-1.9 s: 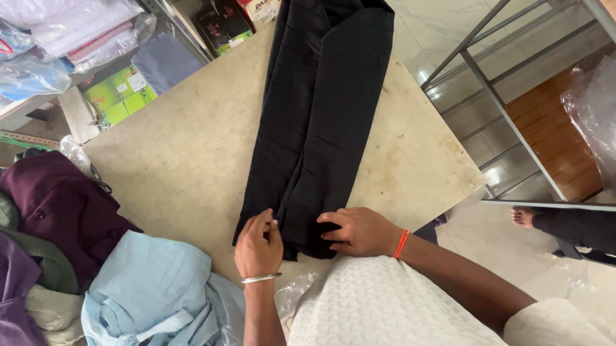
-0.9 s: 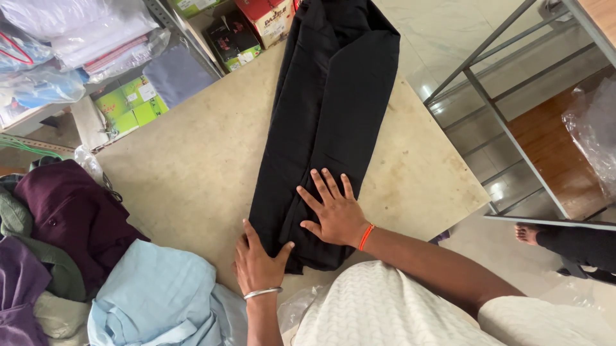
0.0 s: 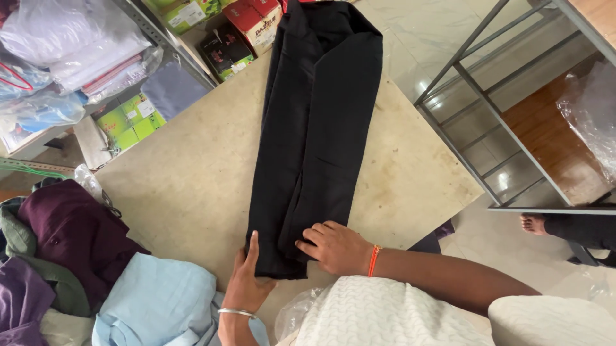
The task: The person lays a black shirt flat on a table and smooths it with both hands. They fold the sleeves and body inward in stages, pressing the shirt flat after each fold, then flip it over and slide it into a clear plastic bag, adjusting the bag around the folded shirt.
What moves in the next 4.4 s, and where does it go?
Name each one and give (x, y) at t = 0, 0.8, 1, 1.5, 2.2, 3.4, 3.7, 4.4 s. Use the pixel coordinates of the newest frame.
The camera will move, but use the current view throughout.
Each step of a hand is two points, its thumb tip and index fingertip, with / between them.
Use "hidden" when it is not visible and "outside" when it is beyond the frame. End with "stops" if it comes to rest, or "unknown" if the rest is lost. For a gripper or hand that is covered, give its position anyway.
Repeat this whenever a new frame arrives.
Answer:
black shirt: (313, 139) (313, 140) (313, 148) (320, 152) (332, 164) (324, 130) (323, 128) (319, 126)
left hand: (275, 282)/(254, 227) (265, 270)/(269, 249) (261, 273)/(267, 254) (276, 277)/(277, 263) (317, 276)/(315, 265) (301, 170)/(278, 140) (334, 199)/(306, 172) (316, 152)/(309, 129)
right hand: (316, 258)/(299, 243) (338, 266)/(310, 249) (332, 259)/(310, 252) (351, 266)/(332, 259) (391, 270)/(371, 270) (369, 173)/(386, 166) (356, 179)/(357, 171) (323, 160)/(326, 133)

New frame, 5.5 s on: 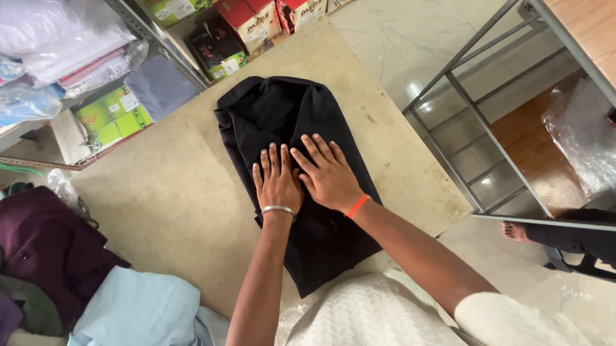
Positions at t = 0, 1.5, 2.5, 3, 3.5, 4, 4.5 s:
black shirt: (300, 183) (309, 193) (313, 192) (305, 189) (300, 175) (295, 172) (303, 188)
left hand: (296, 170)/(282, 146) (297, 169)/(284, 148) (292, 160)/(284, 152) (312, 189)/(298, 164) (309, 188)/(289, 166) (306, 188)/(286, 165) (311, 206)/(281, 178)
right hand: (304, 175)/(296, 150) (340, 185)/(339, 164) (360, 187)/(355, 167) (322, 194)/(321, 165) (316, 189)/(311, 166) (313, 188)/(308, 165) (327, 198)/(332, 161)

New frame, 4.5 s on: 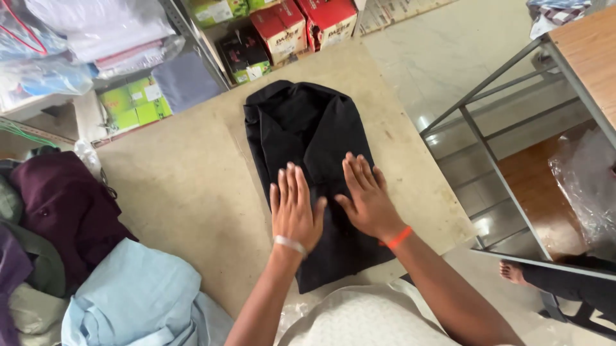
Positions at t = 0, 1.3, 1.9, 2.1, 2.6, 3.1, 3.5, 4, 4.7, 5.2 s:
black shirt: (318, 183) (327, 220) (321, 195) (321, 186) (307, 175) (306, 178) (306, 175) (300, 177) (307, 192) (304, 190)
left hand: (323, 201)/(298, 170) (298, 317)/(302, 304) (271, 188)/(272, 172) (269, 174)/(269, 161) (260, 173)/(260, 163) (260, 167)/(253, 154) (263, 174)/(259, 163) (265, 185)/(234, 170) (259, 195)/(248, 195) (254, 206)/(247, 201)
right hand: (339, 196)/(349, 161) (400, 290)/(394, 283) (361, 159)/(354, 149) (349, 139)/(342, 129) (326, 120)/(316, 112) (318, 129)/(316, 113) (311, 137)/(307, 127) (305, 138)/(301, 134) (302, 152)/(296, 133) (295, 164)/(293, 132)

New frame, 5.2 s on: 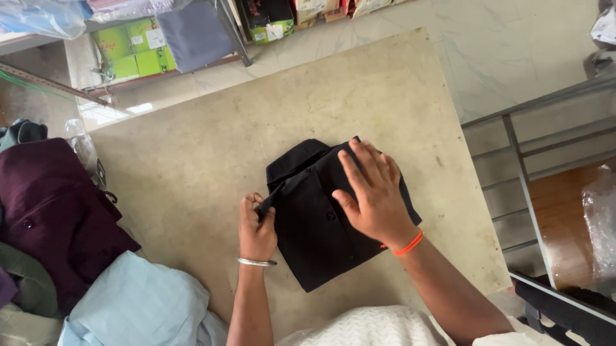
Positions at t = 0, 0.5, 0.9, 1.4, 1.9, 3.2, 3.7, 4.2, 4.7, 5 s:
left hand: (270, 209)/(263, 205) (273, 211)/(271, 194) (306, 203)/(286, 177) (319, 190)/(289, 167) stops
right hand: (335, 189)/(342, 151) (313, 208)/(317, 168) (312, 202)/(309, 171) (321, 193)/(313, 163) (326, 183)/(323, 150) (326, 178)/(343, 139) (326, 178)/(343, 139) (326, 178)/(342, 139) (331, 176)/(341, 140) (333, 180)/(344, 145)

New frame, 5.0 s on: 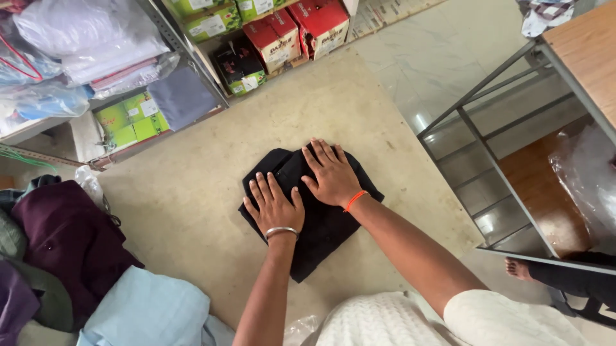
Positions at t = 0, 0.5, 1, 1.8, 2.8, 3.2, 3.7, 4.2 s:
black shirt: (310, 207) (341, 234) (340, 232) (339, 233) (334, 232) (338, 230) stops
left hand: (294, 190)/(266, 175) (326, 213)/(301, 190) (327, 211)/(303, 188) (326, 212)/(302, 188) (324, 212)/(300, 188) (324, 211)/(299, 187) (324, 211)/(299, 187) (254, 217)/(246, 204)
right hand: (305, 178)/(307, 148) (354, 199)/(355, 174) (371, 189)/(374, 181) (366, 186)/(374, 187) (342, 199)/(353, 167) (365, 209)/(382, 182) (368, 201)/(370, 187) (337, 239)/(339, 205)

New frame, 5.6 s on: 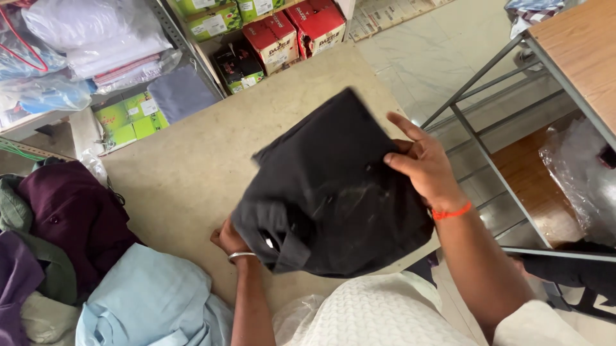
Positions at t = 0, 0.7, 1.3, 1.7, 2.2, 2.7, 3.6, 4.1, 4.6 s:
left hand: (239, 217)/(241, 210) (253, 204)/(251, 203) (289, 197)/(284, 193) (283, 197)/(282, 193) (270, 189)/(268, 188) (288, 184)/(279, 167) (314, 179)/(289, 158) (314, 184)/(289, 160) (328, 216)/(308, 190)
right hand: (386, 161)/(388, 118) (373, 236)/(372, 238) (386, 181)/(391, 176) (376, 170)/(378, 158) (364, 171)/(365, 151) (326, 206)/(329, 177) (329, 187)/(334, 160) stops

